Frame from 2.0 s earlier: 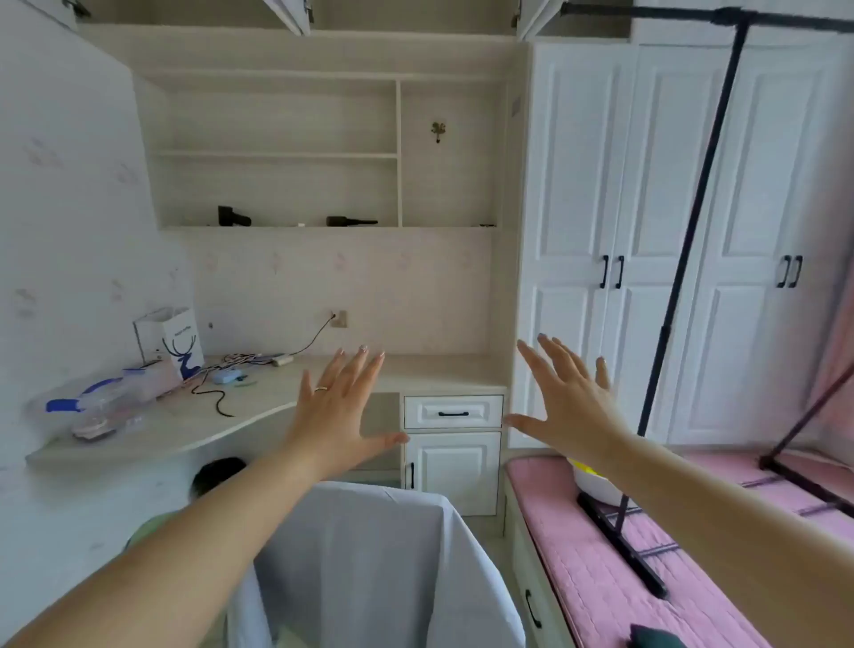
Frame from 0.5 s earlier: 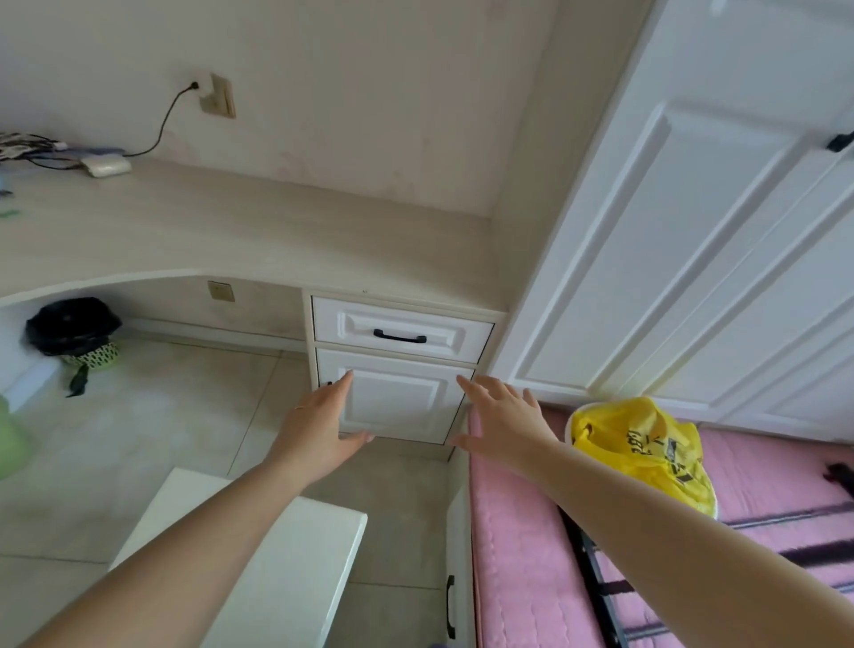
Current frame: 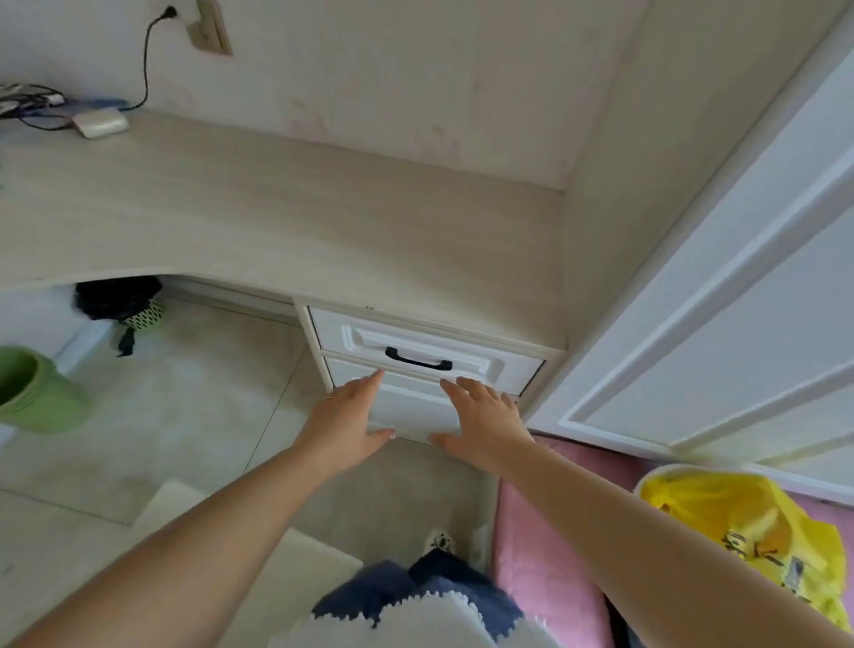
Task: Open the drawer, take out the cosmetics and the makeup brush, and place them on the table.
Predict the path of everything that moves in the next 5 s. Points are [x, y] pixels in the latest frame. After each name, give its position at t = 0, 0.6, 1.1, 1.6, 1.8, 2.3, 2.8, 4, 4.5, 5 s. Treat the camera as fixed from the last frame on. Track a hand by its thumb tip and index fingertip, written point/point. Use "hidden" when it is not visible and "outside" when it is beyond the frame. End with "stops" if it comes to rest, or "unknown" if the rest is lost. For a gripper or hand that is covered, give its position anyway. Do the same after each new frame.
white drawer with black handle: [420, 354] [420, 354] [413, 352] [411, 369] [403, 390] [383, 427] [369, 435] [355, 479] stops
light blue cosmetic bottle: hidden hidden hidden hidden [391, 397] [391, 397] [391, 397] [413, 445] [430, 452] [415, 413]
coral lip gloss tube: hidden hidden hidden hidden [409, 401] [409, 401] [409, 401] [409, 401] [438, 438] [445, 421]
left hand: [398, 425]/[378, 360] [399, 373]/[402, 332] [394, 394]/[410, 361] [373, 408]/[398, 387] [359, 429]/[387, 413] [349, 470]/[376, 457] [340, 416]/[350, 405] [403, 436]/[431, 416] [416, 441]/[436, 431] [418, 411]/[416, 397]
right hand: [430, 432]/[443, 372] [421, 373]/[428, 343] [413, 377]/[418, 358] [411, 417]/[411, 388] [408, 445]/[406, 411] [387, 471]/[391, 449] [376, 425]/[400, 408] [441, 431]/[449, 412] [439, 441]/[451, 439] [457, 427]/[459, 417]

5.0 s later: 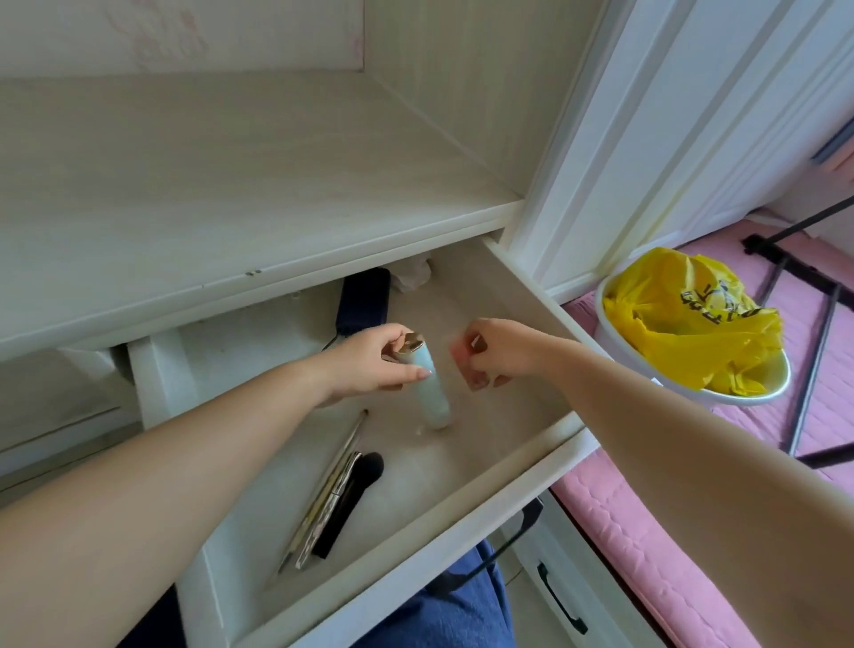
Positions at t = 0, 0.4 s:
light blue cosmetic bottle: [427, 382] [264, 302]
coral lip gloss tube: [468, 363] [353, 278]
left hand: [426, 379]/[411, 364] [252, 264]/[278, 241]
right hand: [475, 364]/[462, 355] [359, 281]/[351, 263]

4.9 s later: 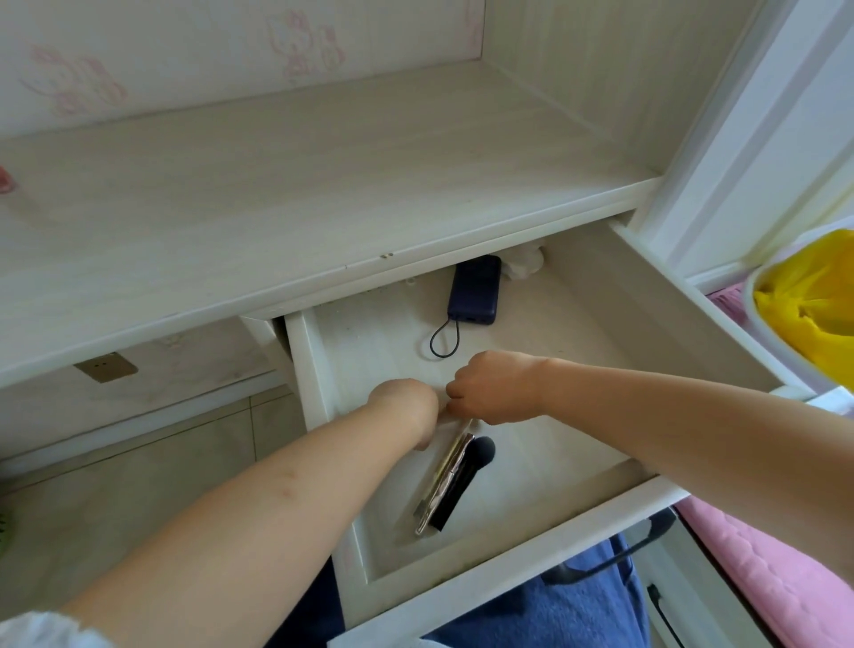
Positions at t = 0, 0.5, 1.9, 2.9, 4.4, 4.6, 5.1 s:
thin pink makeup brush: [422, 413] [431, 333] [29, 177] [56, 180] stops
thin yellowish makeup brush: [444, 470] [482, 337] [114, 160] [126, 165] stops
shiny silver cosmetic pen: [446, 484] [446, 484] hidden hidden [434, 494] [430, 489] [441, 441]
black powder brush: [463, 481] [463, 481] hidden hidden [466, 485] [466, 486] [493, 422]
left hand: [415, 425]/[418, 427] [434, 349]/[429, 345] [45, 183]/[31, 179] [62, 157]/[49, 147] [450, 470]/[436, 461] [443, 461]/[434, 459] [451, 432]/[437, 440]
right hand: [474, 399]/[456, 404] [521, 353]/[512, 342] [112, 172]/[143, 187] [105, 120]/[124, 101] [485, 464]/[464, 454] [486, 465]/[466, 452] [504, 407]/[494, 402]

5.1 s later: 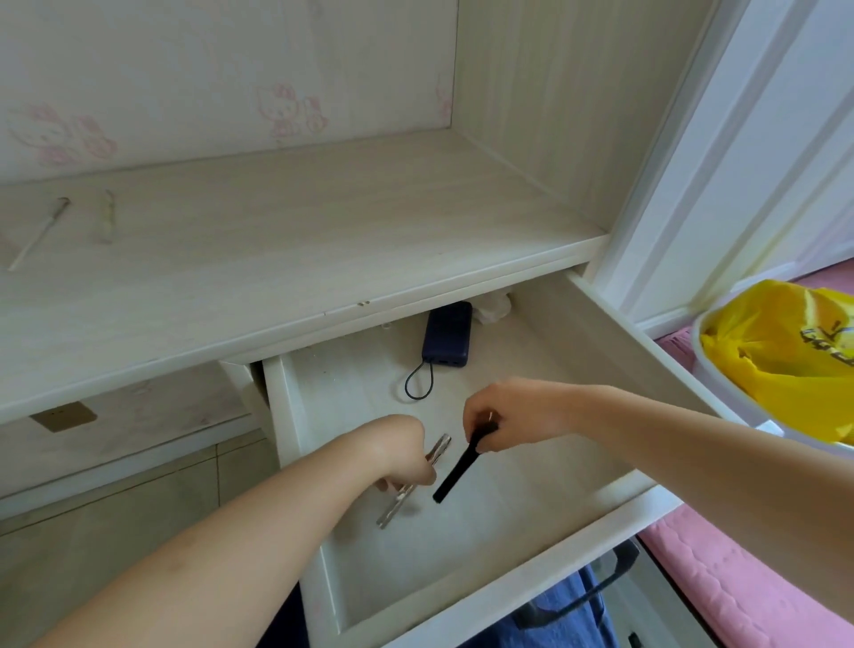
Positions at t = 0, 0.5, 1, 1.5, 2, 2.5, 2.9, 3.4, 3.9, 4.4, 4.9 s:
white drawer with black handle: [547, 572] [547, 572] [547, 572] [547, 572] [547, 572] [547, 572] [547, 572] [547, 572] [544, 547] [526, 519] [502, 454]
shiny silver cosmetic pen: [415, 481] [331, 334] [155, 226] [160, 200] [168, 208] [171, 203] stops
black powder brush: [464, 460] [381, 307] [204, 212] [210, 190] stops
left hand: [424, 471]/[411, 480] [331, 324]/[338, 322] [144, 210]/[133, 210] [159, 203]/[167, 184] [171, 199]/[174, 183] [181, 198]/[168, 180] [202, 193]/[195, 167] [393, 325]/[392, 298] [573, 599]/[583, 484] [530, 563]/[567, 494] [480, 471]/[509, 408]
right hand: [474, 445]/[466, 440] [385, 278]/[363, 259] [193, 188]/[204, 187] [210, 184]/[186, 174] [198, 187]/[194, 182] [197, 179]/[198, 174] [262, 170]/[253, 159] [447, 273]/[438, 261] [583, 564]/[562, 483] [550, 521]/[536, 453] [504, 447]/[493, 394]

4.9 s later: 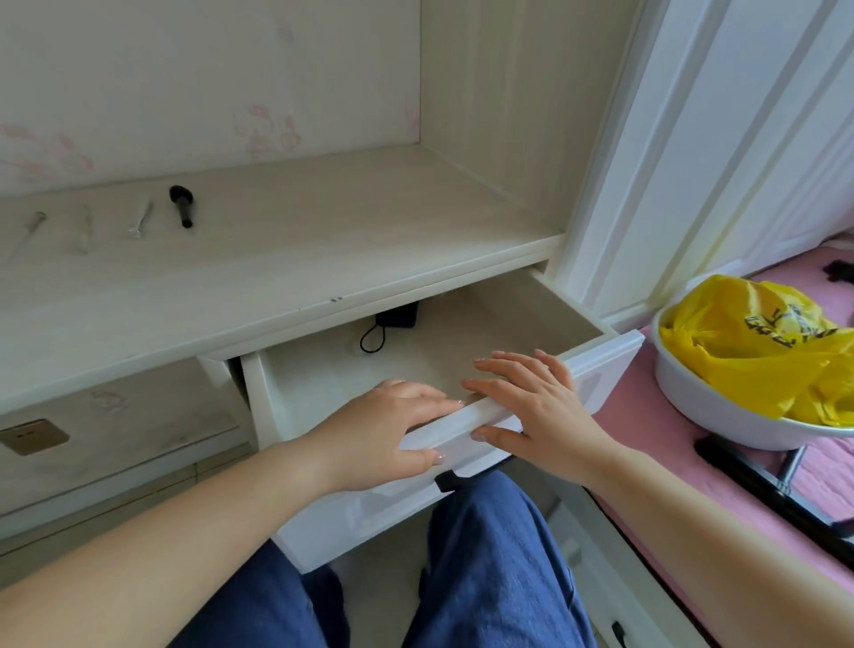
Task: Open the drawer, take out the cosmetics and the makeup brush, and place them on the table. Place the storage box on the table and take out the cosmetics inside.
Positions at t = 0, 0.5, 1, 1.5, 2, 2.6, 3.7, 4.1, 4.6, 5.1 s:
white drawer with black handle: [474, 441] [435, 382] [411, 352] [403, 348] [401, 363] stops
left hand: [449, 448]/[474, 390] [393, 379]/[368, 261] [369, 339]/[351, 258] [333, 357]/[340, 289] [309, 277]/[289, 232] [108, 248]/[102, 218] unknown
right hand: [470, 424]/[461, 380] [424, 364]/[411, 258] [412, 330]/[404, 253] [417, 330]/[413, 266] [391, 324]/[384, 243] [148, 237]/[153, 193] unknown

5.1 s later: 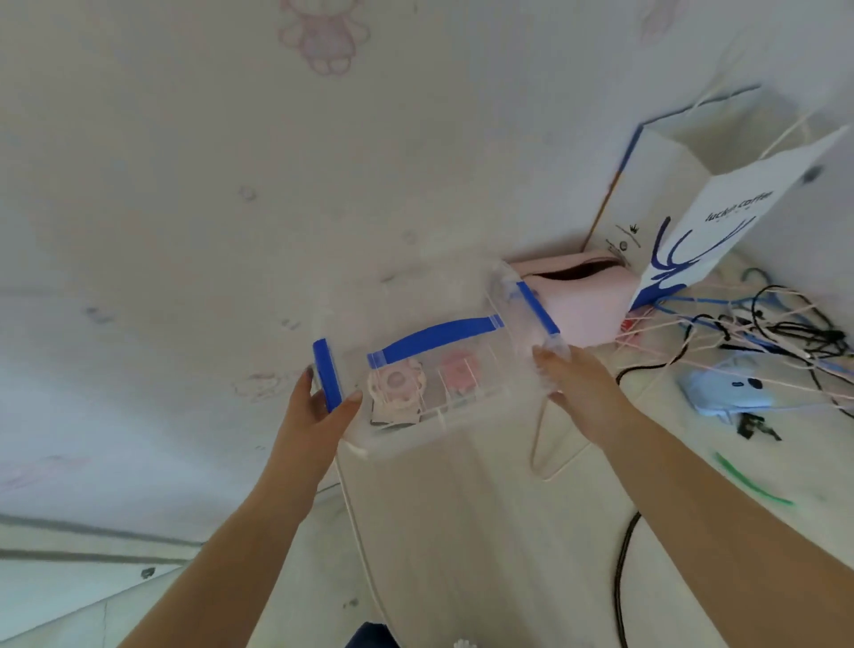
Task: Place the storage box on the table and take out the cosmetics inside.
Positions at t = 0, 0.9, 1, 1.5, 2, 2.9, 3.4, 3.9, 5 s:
clear storage box with blue handle: [434, 358] outside outside outside hidden hidden hidden hidden hidden
left hand: [362, 387]/[324, 358] [714, 572]/[735, 505] outside outside outside unknown
right hand: [531, 345]/[529, 353] outside outside unknown

